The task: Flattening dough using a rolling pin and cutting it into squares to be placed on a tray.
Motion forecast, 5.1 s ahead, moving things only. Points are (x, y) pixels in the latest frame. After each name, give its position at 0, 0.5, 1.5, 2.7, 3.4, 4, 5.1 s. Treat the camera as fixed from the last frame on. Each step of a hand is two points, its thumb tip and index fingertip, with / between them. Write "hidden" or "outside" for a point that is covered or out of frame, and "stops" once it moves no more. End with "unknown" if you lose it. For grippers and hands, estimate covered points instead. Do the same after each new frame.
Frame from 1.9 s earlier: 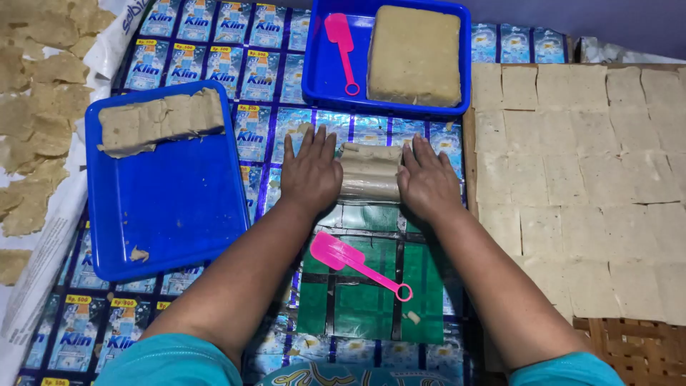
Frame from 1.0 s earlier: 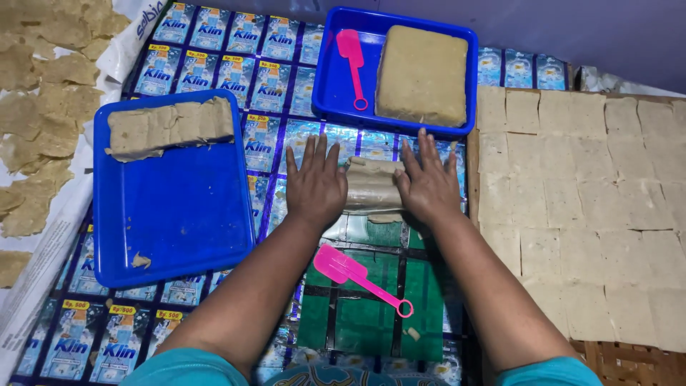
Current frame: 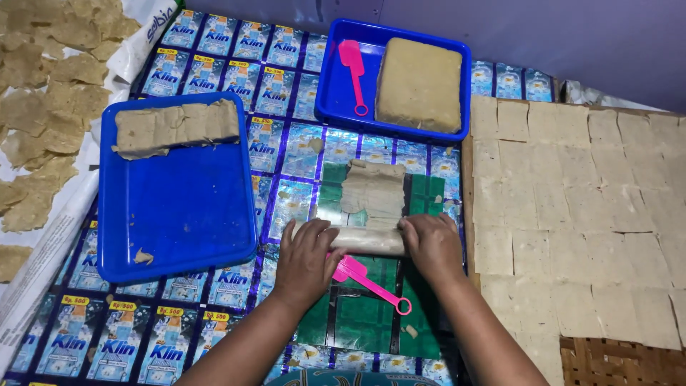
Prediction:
pale rolling pin: (367, 241) (359, 257) (359, 268) (369, 271) (376, 203) (374, 206) (377, 187)
beige dough sheet: (373, 193) (374, 196) (370, 200) (371, 200) (376, 191) (374, 188) (378, 179)
left hand: (346, 252)/(337, 231) (341, 270)/(343, 238) (344, 277)/(346, 246) (348, 277)/(349, 247) (362, 217)/(358, 184) (348, 181)/(341, 181) (343, 151)/(346, 135)
right hand: (403, 228)/(402, 223) (387, 223)/(388, 224) (383, 215)/(372, 208) (392, 200)/(397, 198) (397, 200)/(420, 201) (396, 192)/(409, 197) (409, 165)/(408, 136)

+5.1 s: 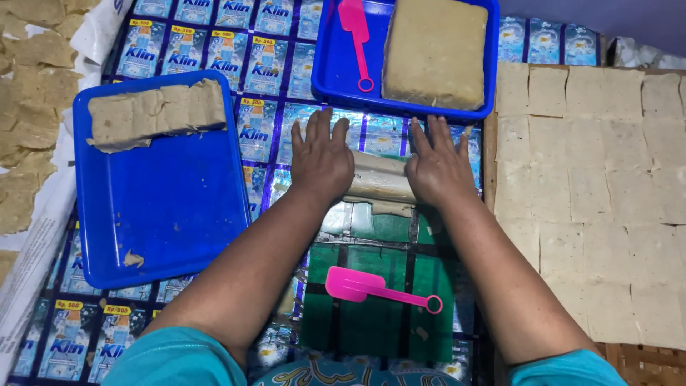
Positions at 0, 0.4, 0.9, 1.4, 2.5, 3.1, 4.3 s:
pale rolling pin: (381, 184) (376, 196) (371, 222) (374, 235) (373, 191) (363, 239) (374, 188)
beige dough sheet: (381, 176) (376, 181) (375, 200) (377, 214) (373, 199) (374, 209) (371, 204)
left hand: (340, 147)/(344, 127) (341, 173)/(338, 148) (343, 220)/(335, 195) (345, 239)/(335, 208) (331, 164)/(328, 143) (320, 256)/(318, 225) (342, 152)/(333, 123)
right hand: (417, 158)/(415, 123) (407, 176)/(415, 146) (398, 218)/(419, 185) (405, 237)/(431, 204) (407, 163)/(427, 134) (400, 249)/(416, 216) (405, 155)/(414, 127)

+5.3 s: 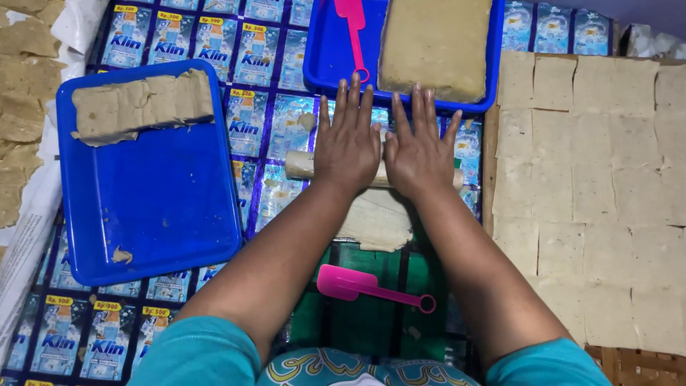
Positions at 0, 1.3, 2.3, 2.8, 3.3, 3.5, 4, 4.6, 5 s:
pale rolling pin: (375, 172) (375, 212) (354, 236) (280, 200) (288, 183) stops
pink plastic spatula: (372, 291) (372, 291) (372, 291) (370, 289) (420, 259) (481, 213) (480, 191) (430, 180) (406, 179)
left hand: (377, 126)/(369, 88) (338, 159)/(333, 124) (325, 274)/(310, 241) (292, 242)/(268, 221) (306, 258)/(306, 231) (306, 256)/(308, 232) (306, 255)/(309, 232) (304, 254)/(305, 230) (303, 255)/(304, 231)
right hand: (388, 135)/(396, 97) (400, 171)/(420, 140) (444, 280)/(439, 262) (364, 299)/(357, 280) (409, 273)/(399, 259) (462, 217)/(463, 210) (459, 189)/(459, 197) (406, 181)/(410, 188) (377, 186)/(383, 188)

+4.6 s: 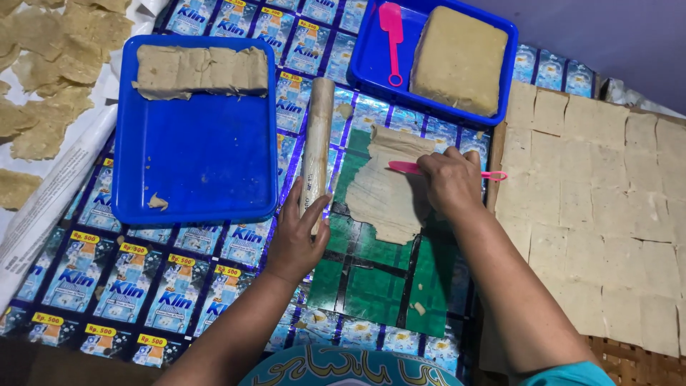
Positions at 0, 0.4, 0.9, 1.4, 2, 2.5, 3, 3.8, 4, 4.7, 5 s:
pink plastic spatula: (443, 172) (422, 167) (485, 233) (455, 222) (436, 219) (422, 285) (418, 269) (421, 221) (375, 270) (367, 248) (374, 226)
right hand: (423, 168)/(425, 175) (397, 168)/(403, 170) (465, 230)/(464, 236) (431, 214)/(435, 226) (420, 211)/(425, 205) (420, 266)/(428, 267) (417, 247)/(427, 247) (422, 202)/(432, 202) (373, 249)/(382, 249) (366, 231)/(377, 227) (371, 206)/(382, 204)

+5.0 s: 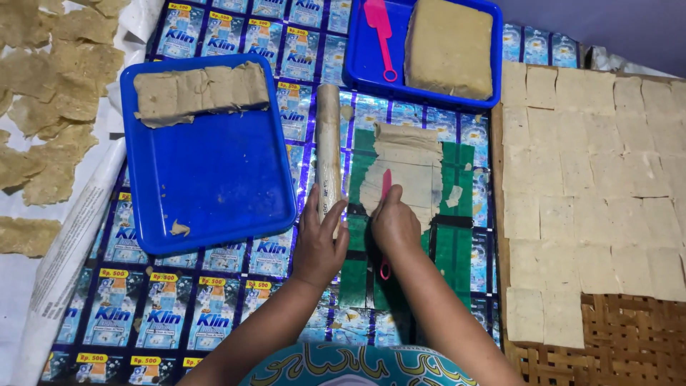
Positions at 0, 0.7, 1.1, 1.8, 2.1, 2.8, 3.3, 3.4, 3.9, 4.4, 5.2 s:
pink plastic spatula: (386, 221) (481, 248) (479, 205) (453, 258) (423, 254) (433, 262) (429, 195) (435, 169) (472, 184) (456, 206) (438, 189)
ragged dough offcut: hidden (408, 222) (408, 222) (408, 222) (400, 222) (405, 223) (389, 167) (405, 148) (422, 137) stops
right hand: (383, 202)/(392, 199) (472, 248)/(465, 224) (469, 199)/(457, 196) (449, 249)/(446, 261) (418, 254)/(416, 255) (415, 236)/(412, 269) (405, 187)/(413, 202) (416, 162)/(424, 171) (471, 178)/(472, 184) (453, 213)/(449, 209) (429, 194)/(430, 199)

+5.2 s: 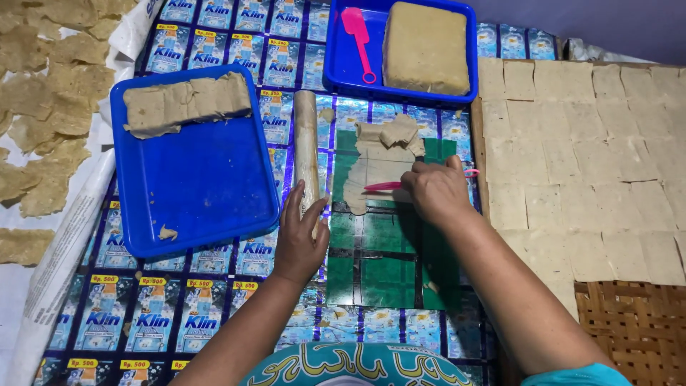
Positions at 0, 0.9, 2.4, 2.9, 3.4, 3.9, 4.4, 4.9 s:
pink plastic spatula: (418, 180) (450, 184) (396, 281) (435, 212) (419, 210) (413, 213) (419, 224) (416, 233)
narrow dough strip: (386, 196) (390, 196) (351, 226) (360, 229) (360, 231) (360, 231) (360, 231) hidden
thin dough square: (387, 175) (387, 175) (387, 175) (387, 175) (394, 177) (386, 170) (376, 159) (437, 219)
left hand: (323, 220)/(327, 199) (323, 220)/(328, 199) (329, 224)/(337, 202) (344, 237)/(352, 231) (370, 172)/(376, 170) (371, 157)/(375, 171) (380, 159)/(386, 132) (430, 204)/(444, 170)
right hand: (410, 185)/(412, 191) (441, 187)/(442, 194) (391, 277)/(396, 281) (432, 203)/(433, 211) (406, 202)/(408, 209) (407, 219)/(413, 217) (412, 220)/(431, 212) (476, 219)/(452, 213)

